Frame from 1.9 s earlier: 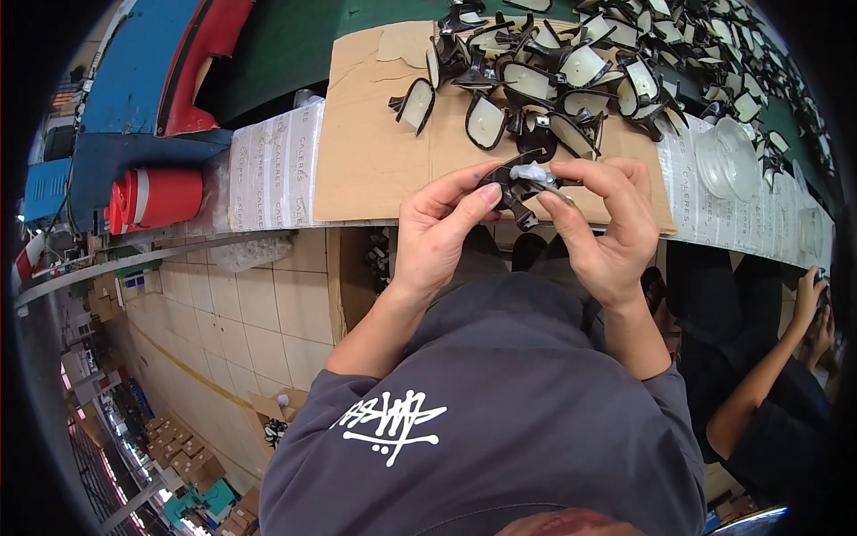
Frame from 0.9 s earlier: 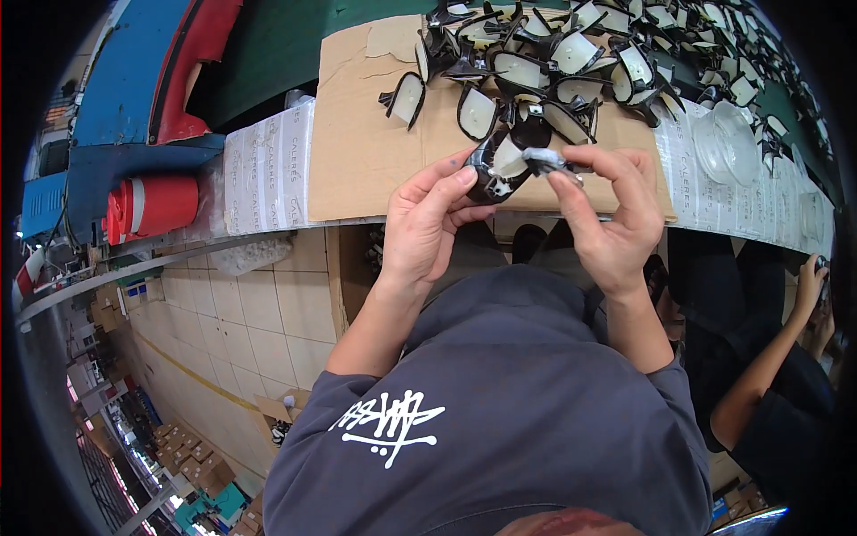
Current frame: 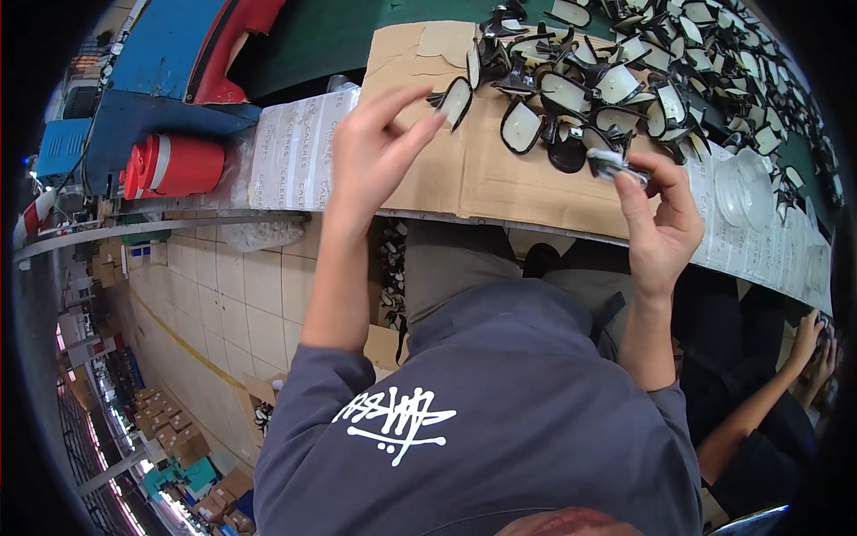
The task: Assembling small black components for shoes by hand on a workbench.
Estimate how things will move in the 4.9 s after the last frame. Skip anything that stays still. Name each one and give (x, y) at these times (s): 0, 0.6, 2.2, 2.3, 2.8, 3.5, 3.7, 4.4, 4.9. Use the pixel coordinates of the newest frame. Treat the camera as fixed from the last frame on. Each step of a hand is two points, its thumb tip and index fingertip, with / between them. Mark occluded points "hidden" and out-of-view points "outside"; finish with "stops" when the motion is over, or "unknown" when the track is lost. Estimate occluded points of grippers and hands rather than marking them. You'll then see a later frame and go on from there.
metal clip with white wiping pad: (613, 165) (602, 178) (545, 208) (527, 215) (563, 174) (563, 186) (595, 172) (602, 187) (558, 175)
black shoe heel: (454, 103) (422, 150) (496, 203) (498, 203) (511, 212) (502, 200) (443, 230) hidden hidden
black shoe heel: (521, 127) (521, 127) (521, 127) (521, 127) (521, 127) (521, 127) (521, 127) (521, 120) (515, 172)
left hand: (439, 122)/(424, 97) (400, 173)/(420, 163) (509, 224)/(505, 167) (518, 238)/(508, 173) (516, 241)/(513, 183) (502, 231)/(503, 168) (439, 257)/(450, 195) (521, 148)/(514, 106) (491, 180)/(507, 157)
right hand: (619, 179)/(633, 156) (608, 191)/(619, 170) (556, 234)/(565, 204) (544, 230)/(551, 203) (571, 189)/(586, 168) (572, 197)/(584, 177) (600, 187)/(612, 166) (609, 199)/(620, 180) (567, 196)/(579, 167)

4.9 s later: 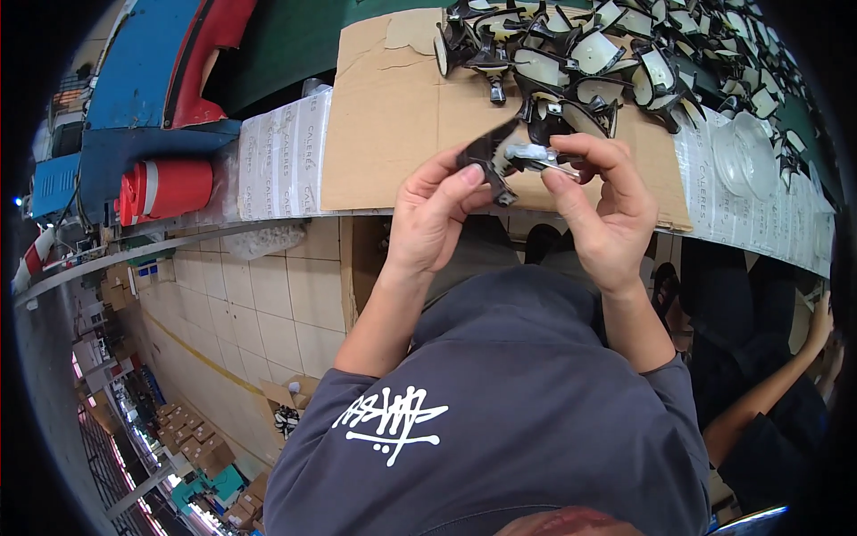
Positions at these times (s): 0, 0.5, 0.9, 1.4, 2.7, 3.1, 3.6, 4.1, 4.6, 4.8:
metal clip with white wiping pad: (536, 158) (524, 210) (532, 169) (574, 141) (617, 126) (629, 154) (595, 147) (551, 144) (547, 187) (570, 169)
black shoe heel: (490, 159) (479, 153) (503, 175) (503, 186) hidden hidden hidden hidden hidden hidden
black shoe heel: (493, 71) (493, 71) (493, 71) (493, 71) (493, 71) (496, 71) (474, 113) (511, 137) (502, 139) (508, 144)
left hand: (468, 170)/(483, 143) (456, 164)/(465, 139) (479, 188)/(489, 164) (467, 191)/(482, 171) (367, 178)/(364, 159) (486, 85)/(478, 73) (453, 95)/(461, 96) (488, 150)/(498, 117) (475, 153)/(486, 123) (481, 159)/(494, 131)
right hand: (548, 179)/(558, 147) (539, 228)/(548, 195) (543, 187)/(557, 160) (583, 158)/(598, 136) (624, 137)/(636, 120) (635, 167)/(648, 147) (603, 164)/(613, 135) (563, 166)/(575, 133) (563, 207)/(572, 172) (580, 190)/(593, 155)

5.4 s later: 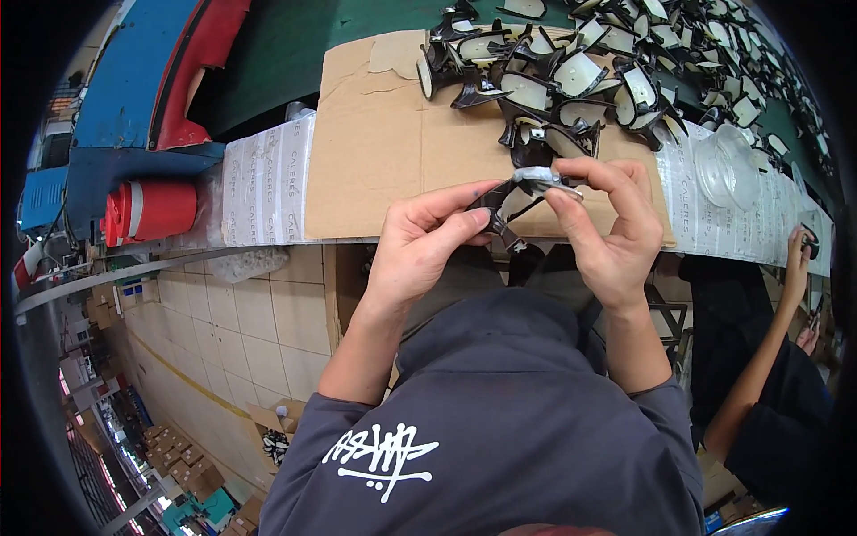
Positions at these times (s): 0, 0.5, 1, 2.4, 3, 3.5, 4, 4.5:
metal clip with white wiping pad: (542, 180) (518, 206) (566, 173) (595, 160) (589, 189) (532, 179) (517, 213) (518, 208)
black shoe heel: (502, 208) (497, 198) (484, 198) (353, 270) hidden hidden hidden hidden
black shoe heel: (474, 92) (474, 92) (474, 92) (474, 92) (474, 88) (479, 172) (482, 187) (494, 211)
left hand: (479, 213)/(490, 183) (464, 199)/(483, 174) (449, 200)/(468, 177) (334, 262)/(347, 241) (473, 91)/(457, 82) (493, 195)/(457, 118) (486, 209)/(465, 122) (498, 238)/(490, 139)
right hand: (554, 197)/(566, 170) (534, 225)/(545, 201) (575, 185)/(586, 165) (600, 173)/(612, 154) (594, 202)/(606, 180) (544, 199)/(553, 169) (536, 232)/(538, 204) (532, 224)/(537, 193)

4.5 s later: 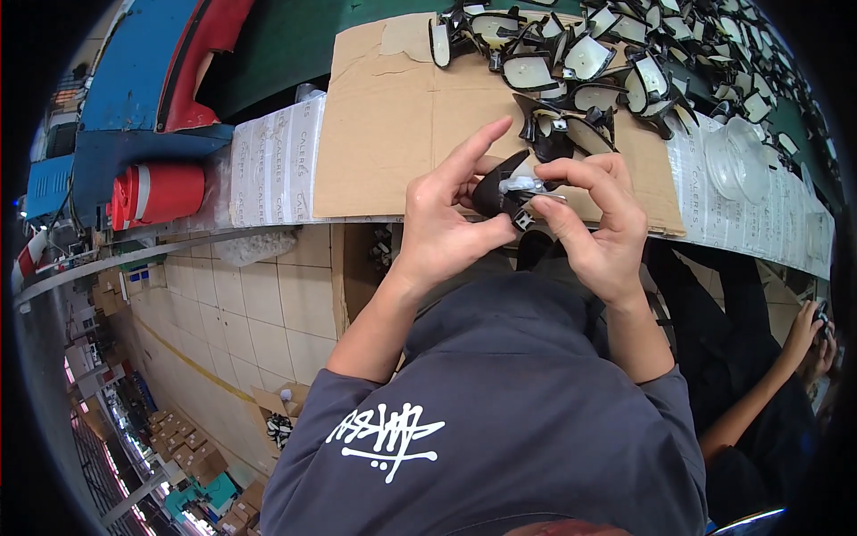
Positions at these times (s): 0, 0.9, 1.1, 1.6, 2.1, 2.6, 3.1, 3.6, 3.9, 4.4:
metal clip with white wiping pad: (529, 188) (531, 188) (545, 176) (594, 154) (589, 157) (584, 162) (545, 160) (535, 195) (545, 178) (570, 144)
black shoe heel: (505, 189) (504, 184) (498, 184) (432, 206) hidden hidden hidden hidden hidden hidden
black shoe heel: (441, 43) (441, 43) (441, 43) (441, 43) (441, 43) (460, 77) (511, 159) (493, 154) (502, 167) (518, 185)
left hand: (508, 218)/(501, 120) (504, 216)/(486, 123) (502, 218)/(482, 126) (430, 244)/(423, 166) (447, 102)/(413, 57) (460, 97)/(450, 80) (484, 182)/(494, 149) (470, 163)/(483, 139) (472, 181)/(487, 158) (487, 201)/(497, 175)
right hand: (543, 204)/(548, 173) (545, 207)/(552, 183) (560, 192)/(568, 170) (599, 165)/(610, 146) (597, 169)/(607, 148) (592, 175)/(602, 151) (556, 183)/(568, 155) (551, 216)/(565, 189) (562, 200)/(573, 169) (578, 165)/(592, 141)

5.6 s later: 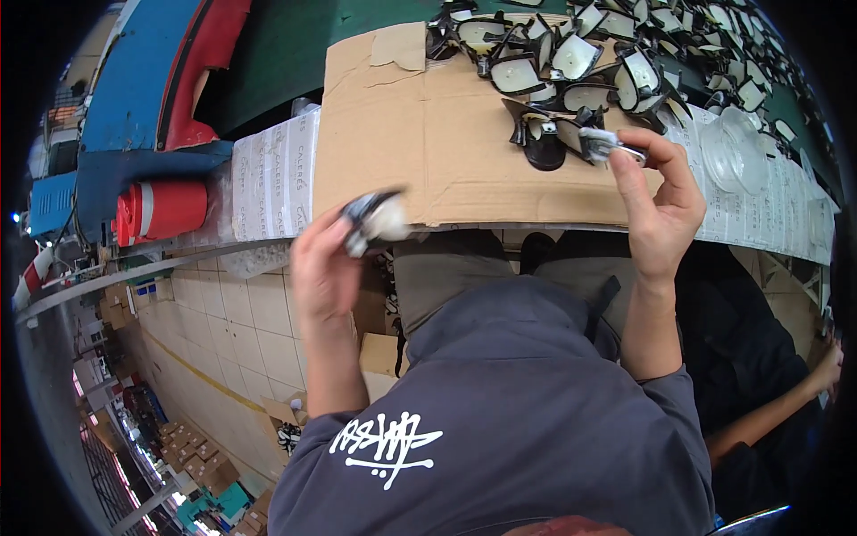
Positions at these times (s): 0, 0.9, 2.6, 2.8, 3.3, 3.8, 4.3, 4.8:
metal clip with white wiping pad: (607, 145) (751, 152) (730, 111) (733, 112) (679, 161) (537, 161) (536, 187) (565, 187)
black shoe heel: (518, 118) (518, 118) (518, 118) (518, 118) (511, 112) (498, 159) (506, 177) (506, 178)
left hand: (338, 222)/(356, 195) (466, 145)/(472, 141) (479, 155)/(478, 135) (517, 149)/(506, 109) (485, 113)/(490, 111) (483, 177)/(482, 137) (487, 187)/(488, 144) (482, 192)/(485, 149)
right hand: (612, 157)/(624, 140) (753, 153)/(761, 142) (739, 124)/(744, 116) (744, 129)/(748, 115) (699, 166)/(694, 134) (560, 184)/(570, 154) (557, 208)/(566, 179) (584, 210)/(594, 173)

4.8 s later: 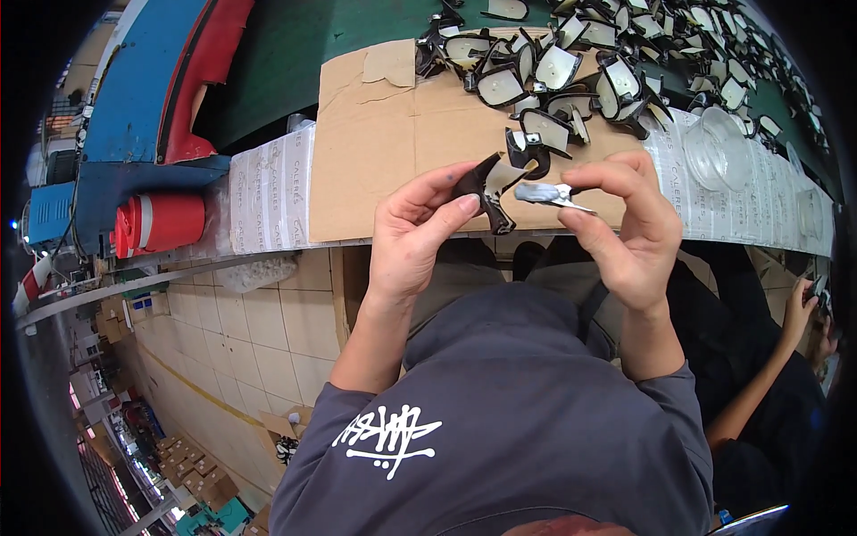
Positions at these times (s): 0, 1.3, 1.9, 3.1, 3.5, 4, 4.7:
metal clip with white wiping pad: (546, 194) (528, 177) (521, 198) (606, 142) (602, 162) (517, 173) (507, 224)
black shoe heel: (530, 155) (530, 155) (530, 155) (530, 155) (527, 155) (471, 181) (475, 188)
left hand: (469, 202)/(472, 162) (484, 213)/(489, 175) (471, 205)/(477, 168) (338, 246)/(331, 231) (538, 163)/(515, 139) (485, 201)/(475, 147) (476, 209)/(472, 148)
right hand: (566, 216)/(573, 180) (545, 195)/(555, 166) (540, 212)/(545, 183) (614, 154)/(625, 133) (610, 174)/(620, 152) (533, 191)/(541, 161) (531, 237)/(535, 206)

